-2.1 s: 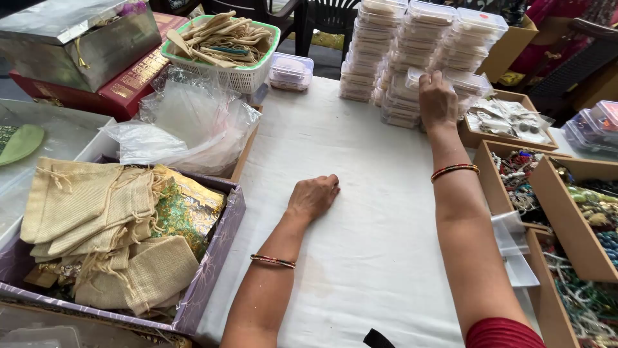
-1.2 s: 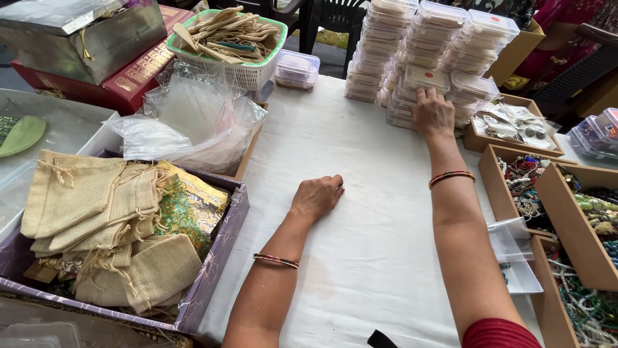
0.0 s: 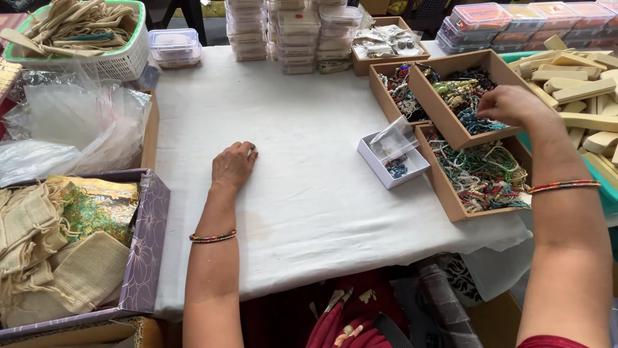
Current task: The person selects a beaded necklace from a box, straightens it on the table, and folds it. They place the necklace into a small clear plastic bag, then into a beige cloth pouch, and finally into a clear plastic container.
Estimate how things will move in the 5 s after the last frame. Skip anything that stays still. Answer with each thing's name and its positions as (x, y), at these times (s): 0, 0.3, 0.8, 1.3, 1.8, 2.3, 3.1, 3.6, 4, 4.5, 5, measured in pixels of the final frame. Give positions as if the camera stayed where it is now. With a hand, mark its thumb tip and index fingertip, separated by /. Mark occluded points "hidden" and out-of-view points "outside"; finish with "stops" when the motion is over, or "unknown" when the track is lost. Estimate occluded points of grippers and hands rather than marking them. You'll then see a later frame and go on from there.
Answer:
blue beaded necklace: (475, 118) (497, 75) (494, 51) (496, 108) (463, 112) stops
white beaded necklace: hidden hidden hidden hidden hidden (478, 186) (491, 157) (346, 117) (257, 144) (245, 146) (247, 147)
left hand: (255, 154)/(252, 150) (256, 154)/(253, 151) (258, 155)/(255, 151) (256, 156)/(253, 153) (258, 157)/(255, 154) (258, 157)/(255, 154) (258, 155)/(255, 152) (256, 149)/(254, 143) (246, 141)/(237, 135) (220, 145)/(214, 147) (217, 149)/(221, 148)
right hand: (478, 121)/(478, 116) (531, 42)/(529, 43) (528, 44)/(532, 43) (510, 97)/(513, 92) (505, 108)/(511, 99) (486, 184)/(490, 182) (529, 129)/(526, 130) (373, 63)/(372, 61) (294, 117)/(296, 111) (266, 141)/(275, 144) (258, 158)/(257, 133)

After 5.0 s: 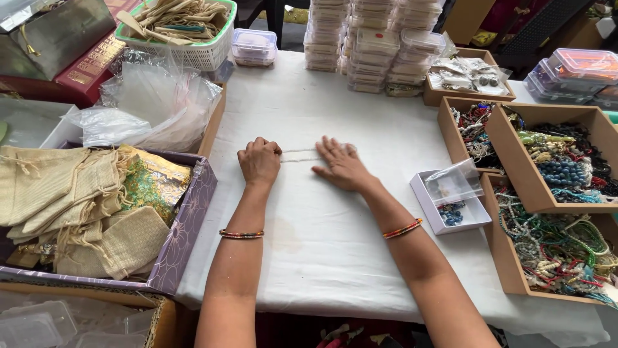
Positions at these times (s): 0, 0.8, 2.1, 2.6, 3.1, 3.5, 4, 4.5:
white beaded necklace: (303, 156) (318, 149) (319, 156) (315, 155) (316, 153) (313, 150) (317, 151) (323, 145)
left hand: (276, 153)/(279, 152) (290, 153)/(293, 156) (289, 156)/(290, 160) (294, 156)/(294, 161) (288, 153)/(284, 156) (294, 155)/(294, 155) (306, 163)/(304, 142) (309, 160)/(303, 143)
right hand: (312, 169)/(316, 143) (342, 142)/(345, 139) (334, 150)/(343, 132) (328, 153)/(331, 134) (339, 144)/(351, 121) (323, 156)/(326, 136) (313, 154)/(321, 124) (342, 144)/(352, 127)

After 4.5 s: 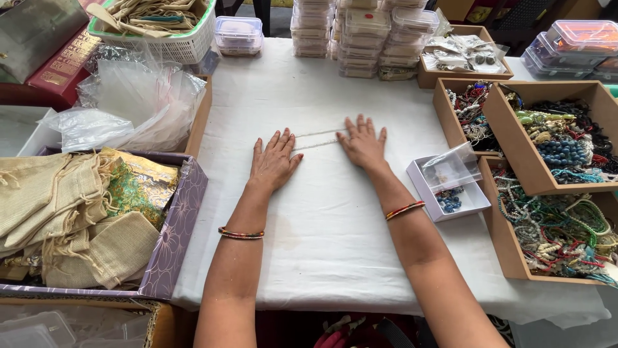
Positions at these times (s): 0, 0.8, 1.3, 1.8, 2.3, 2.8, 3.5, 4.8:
white beaded necklace: (317, 138) (314, 152) (303, 131) (300, 150) (310, 143) (299, 146) (306, 150) (306, 161)
left hand: (303, 154)/(296, 137) (305, 148)/(296, 143) (254, 122)/(263, 128) (277, 147)/(272, 153) (266, 145)/(263, 152) (264, 146)/(254, 148) (271, 150)/(272, 148) (291, 154)/(288, 150)
right hand: (336, 136)/(345, 119) (328, 123)/(329, 123) (350, 127)/(352, 123) (311, 149)/(313, 122) (356, 131)/(370, 112) (321, 146)/(329, 154) (330, 138)/(341, 134) (318, 146)/(319, 128)

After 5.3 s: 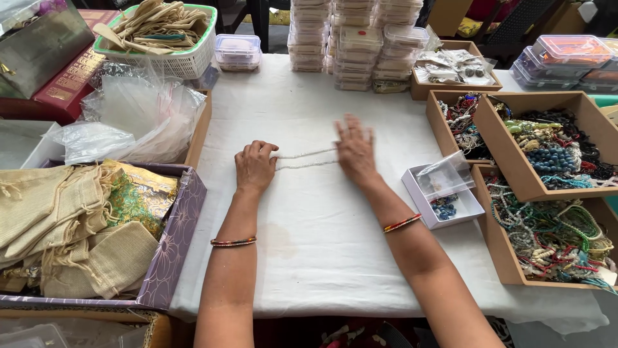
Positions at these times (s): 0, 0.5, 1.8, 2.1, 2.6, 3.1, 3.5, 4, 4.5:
white beaded necklace: (305, 159) (307, 154) (294, 138) (296, 148) (292, 157) (291, 159) (308, 165) (308, 155) (312, 153)
left hand: (276, 160)/(275, 152) (272, 158)/(272, 152) (241, 127)/(252, 135) (253, 142)/(250, 145) (263, 156)/(267, 156) (267, 154)/(268, 151) (301, 171)/(297, 166) (280, 165)/(279, 158) (279, 161)/(286, 159)
right hand: (335, 141)/(337, 118) (343, 144)/(351, 132) (329, 143)/(333, 138) (336, 137)/(337, 137) (300, 174)/(300, 151) (313, 164)/(301, 165) (330, 145)/(324, 145) (337, 143)/(341, 126) (340, 140)/(357, 126)

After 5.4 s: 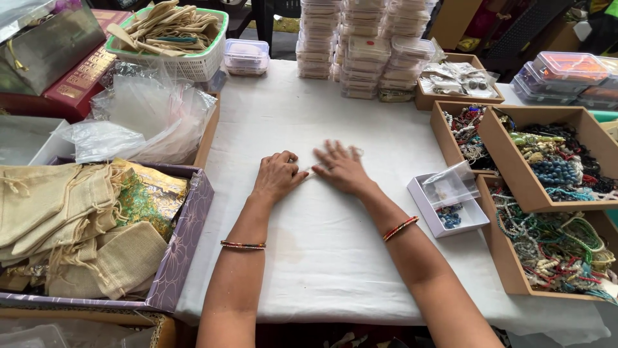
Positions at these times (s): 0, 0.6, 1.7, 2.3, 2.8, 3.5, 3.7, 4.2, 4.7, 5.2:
white beaded necklace: (311, 166) (313, 166) (319, 163) (316, 145) (309, 162) (315, 162) (315, 165) (306, 167) (323, 158) (314, 155)
left hand: (307, 173)/(297, 176) (311, 170)/(311, 145) (317, 155)/(318, 152) (281, 143)/(275, 153) (288, 163)/(289, 161) (303, 156)/(302, 155) (299, 153)/(297, 160) (308, 154)/(309, 157) (302, 153)/(302, 161) (302, 154)/(301, 161)
right hand: (314, 169)/(316, 149) (317, 168)/(319, 167) (322, 143)/(327, 133) (360, 129)/(360, 130) (319, 152)/(312, 133) (306, 175)/(305, 157) (334, 137)/(331, 145) (310, 152)/(314, 151) (359, 126)/(356, 132) (340, 132)/(332, 142)

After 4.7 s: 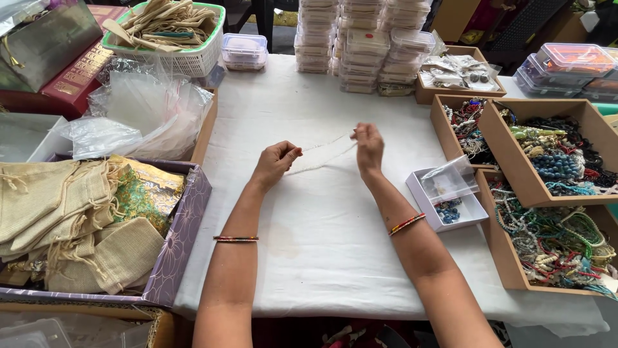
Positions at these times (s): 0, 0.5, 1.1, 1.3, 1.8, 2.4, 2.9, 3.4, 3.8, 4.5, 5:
white beaded necklace: (323, 155) (314, 151) (308, 161) (321, 151) (310, 159) (310, 153) (311, 155) (306, 158) (307, 166) (308, 166) (302, 150)
left hand: (301, 149)/(302, 157) (302, 150)/(301, 158) (297, 151)/(294, 159) (303, 156)/(300, 163) (300, 146)/(297, 154) (302, 148)/(304, 156) (288, 137)/(299, 139) (304, 148)/(307, 160) (306, 155)/(310, 170) (306, 150)/(308, 162) (291, 134)/(300, 124)
right hand: (358, 122)/(355, 128) (340, 128)/(332, 138) (318, 140)/(315, 147) (364, 121)/(356, 126) (312, 142)/(310, 148) (300, 157)/(294, 160) (322, 141)/(329, 142) (304, 159)/(307, 155) (311, 150)/(319, 150) (310, 152)/(315, 148) (309, 150)/(310, 152)

